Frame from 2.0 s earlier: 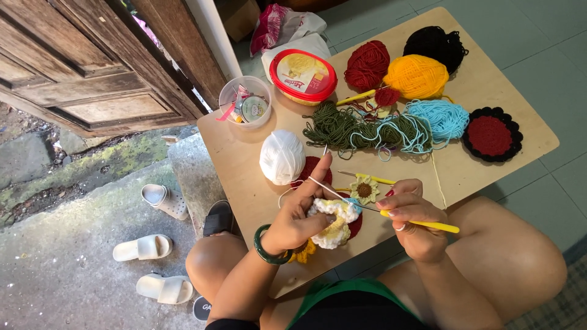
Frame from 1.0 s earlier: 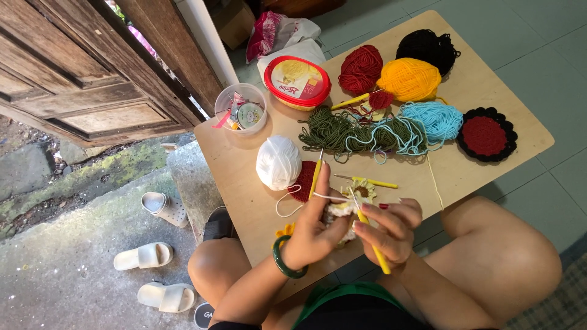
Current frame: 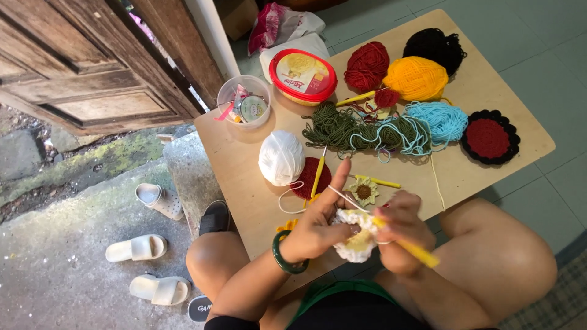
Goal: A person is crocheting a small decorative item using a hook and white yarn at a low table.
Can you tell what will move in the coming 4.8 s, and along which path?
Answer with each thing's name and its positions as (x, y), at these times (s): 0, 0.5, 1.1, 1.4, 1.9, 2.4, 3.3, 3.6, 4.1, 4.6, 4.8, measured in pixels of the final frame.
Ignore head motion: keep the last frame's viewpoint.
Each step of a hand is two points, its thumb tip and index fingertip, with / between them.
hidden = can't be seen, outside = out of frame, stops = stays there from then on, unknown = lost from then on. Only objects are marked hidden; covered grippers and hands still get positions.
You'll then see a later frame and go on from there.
yellow-handled crochet hook: (399, 240) (410, 223) (398, 210) (389, 209) (398, 241) (408, 222) (376, 237) (396, 216) (395, 189) (390, 195) (388, 195)
white and yellow crochet flower: (356, 236) (333, 237) (325, 239) (341, 226) (349, 240) (327, 238) (346, 229) (357, 219) (352, 216) (342, 216) (341, 216)
left hand: (356, 230)/(346, 162) (336, 231)/(339, 162) (327, 236)/(346, 171) (337, 220)/(343, 158) (346, 236)/(352, 166) (326, 235)/(346, 170) (351, 225)/(348, 169) (356, 214)/(352, 171) (344, 206)/(343, 193) (348, 215)/(336, 214) (344, 208)/(333, 211)
right hand: (383, 242)/(375, 240) (399, 227)/(397, 220) (403, 213)/(394, 208) (393, 210)/(385, 200) (387, 241)/(383, 236) (399, 227)/(397, 220) (357, 222)/(361, 224) (380, 204)/(375, 206) (392, 191)/(387, 186) (386, 197)/(380, 194) (386, 198)/(380, 195)

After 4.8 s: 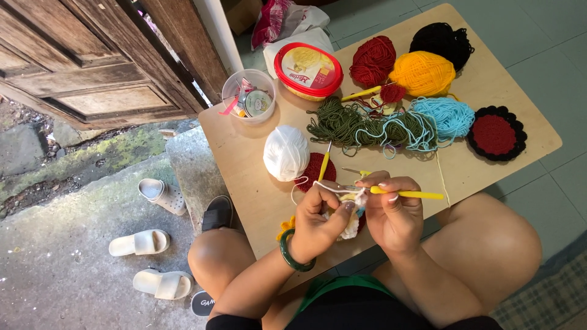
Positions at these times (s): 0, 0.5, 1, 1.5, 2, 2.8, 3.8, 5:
yellow-handled crochet hook: (394, 192) (387, 196) (384, 189) (397, 182) (378, 176) (382, 176) (392, 181) (411, 204)
white and yellow crochet flower: (347, 213) (354, 213) (357, 214) (371, 211) (360, 208) (362, 209) (354, 217) (344, 213)
left hand: (350, 205)/(338, 207) (358, 203)/(345, 202) (359, 209)/(344, 213) (318, 212)/(316, 204) (344, 188)/(324, 174) (350, 196)/(351, 181) (356, 206)/(347, 163) (344, 196)/(349, 177)
right hand: (393, 195)/(387, 192) (383, 200)/(376, 191) (383, 192)/(375, 188) (404, 185)/(392, 182) (379, 175)/(368, 174) (386, 175)/(377, 172) (391, 183)/(381, 180) (391, 202)/(381, 202)

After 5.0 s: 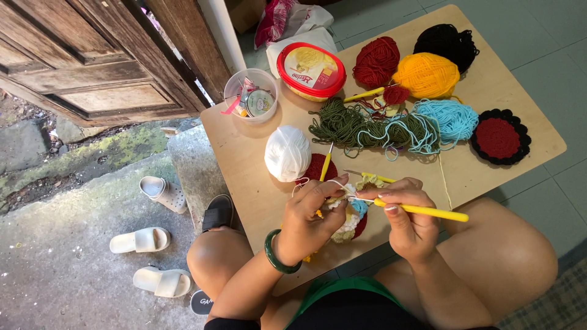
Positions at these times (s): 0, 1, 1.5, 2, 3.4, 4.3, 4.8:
yellow-handled crochet hook: (411, 208) (389, 238) (389, 227) (408, 211) (384, 185) (386, 192) (389, 199)
white and yellow crochet flower: (343, 215) (351, 217) (351, 219) (332, 207) (347, 206) (342, 215) (334, 225)
left hand: (343, 198)/(349, 179) (350, 205)/(339, 172) (358, 202)/(348, 164) (342, 198)/(339, 163) (352, 193)/(351, 159) (347, 196)/(333, 152) (350, 212)/(338, 154)
right hand: (390, 205)/(381, 205) (379, 228)/(372, 224) (376, 223)/(373, 216) (397, 209)/(387, 202) (387, 182)/(379, 180) (384, 191)/(379, 185) (387, 200)/(383, 195)

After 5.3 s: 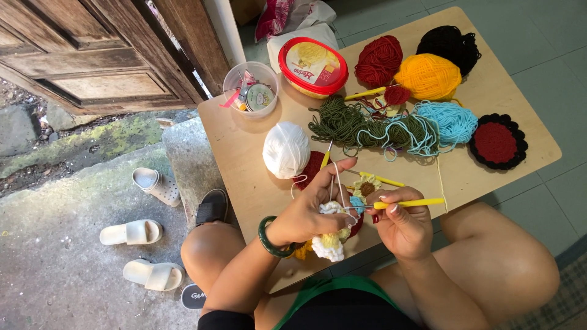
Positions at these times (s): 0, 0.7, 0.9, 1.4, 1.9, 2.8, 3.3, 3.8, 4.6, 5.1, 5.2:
yellow-handled crochet hook: (394, 204) (404, 211) (407, 215) (408, 214) (405, 203) (392, 233) (391, 221) (399, 222) (389, 230) (395, 216) (400, 216)
white and yellow crochet flower: (331, 233) (327, 238) (325, 237) (324, 234) (327, 232) (352, 227) (345, 221) (337, 218) (349, 220) (337, 222) (334, 221)
left hand: (349, 223)/(351, 159) (352, 233)/(362, 170) (348, 232)/(363, 172) (346, 231)/(365, 176) (348, 229)/(364, 173) (362, 213)/(359, 168) (350, 208)/(346, 161) (346, 206)/(347, 156) (356, 210)/(357, 170) (346, 211)/(348, 163) (341, 208)/(346, 160)
right hand: (392, 209)/(388, 202) (396, 215)/(390, 212) (394, 219)/(387, 214) (395, 218)/(386, 212) (397, 206)/(388, 205) (378, 222)/(371, 212) (383, 219)/(376, 207) (392, 222)/(385, 212) (373, 219)/(370, 210) (389, 217)/(383, 207) (395, 217)/(388, 207)

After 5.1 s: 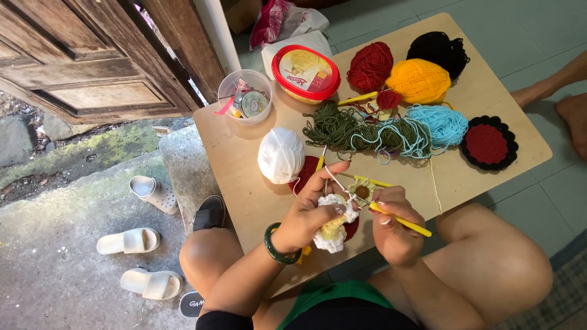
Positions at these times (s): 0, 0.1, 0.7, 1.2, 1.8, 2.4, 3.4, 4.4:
yellow-handled crochet hook: (390, 215) (395, 215) (388, 214) (391, 225) (405, 214) (401, 228) (422, 227) (398, 241)
white and yellow crochet flower: (333, 223) (330, 221) (340, 222) (330, 232) (330, 231) (355, 228) (341, 203) (341, 195)
left hand: (341, 212)/(343, 164) (337, 208)/(341, 162) (350, 210)/(354, 169) (341, 218)/(344, 161) (341, 217)/(352, 169) (365, 225)/(360, 166) (349, 203)/(337, 163) (349, 200)/(331, 164)
right hand: (385, 216)/(378, 207) (390, 216)/(383, 207) (384, 214)/(379, 206) (388, 228)/(380, 219) (405, 218)/(400, 210) (385, 223)/(379, 223) (400, 223)/(391, 221) (377, 223)/(377, 222)

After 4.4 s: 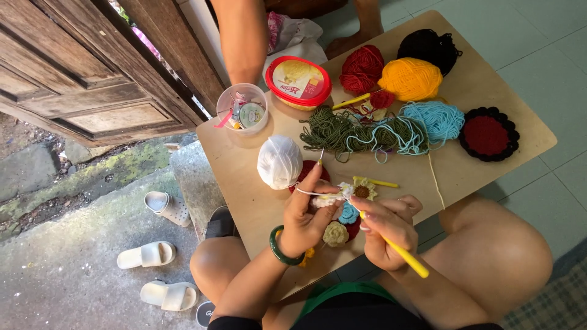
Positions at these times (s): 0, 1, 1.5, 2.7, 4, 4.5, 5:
yellow-handled crochet hook: (387, 238) (390, 250) (393, 259) (411, 240) (388, 201) (395, 208) (399, 217)
white and yellow crochet flower: (331, 197) (341, 232) (337, 234) (333, 230) (331, 219) (328, 226) (323, 233)
left hand: (341, 202)/(319, 168) (346, 223)/(319, 159) (344, 228)/(313, 159) (341, 223)/(324, 157) (346, 209)/(318, 162) (344, 218)/(322, 157) (342, 231)/(332, 161)
right hand: (366, 222)/(366, 221) (379, 236)/(373, 243) (380, 246)/(375, 253) (398, 241)/(395, 234) (384, 199)/(379, 194) (388, 209)/(382, 201) (387, 220)/(376, 217)

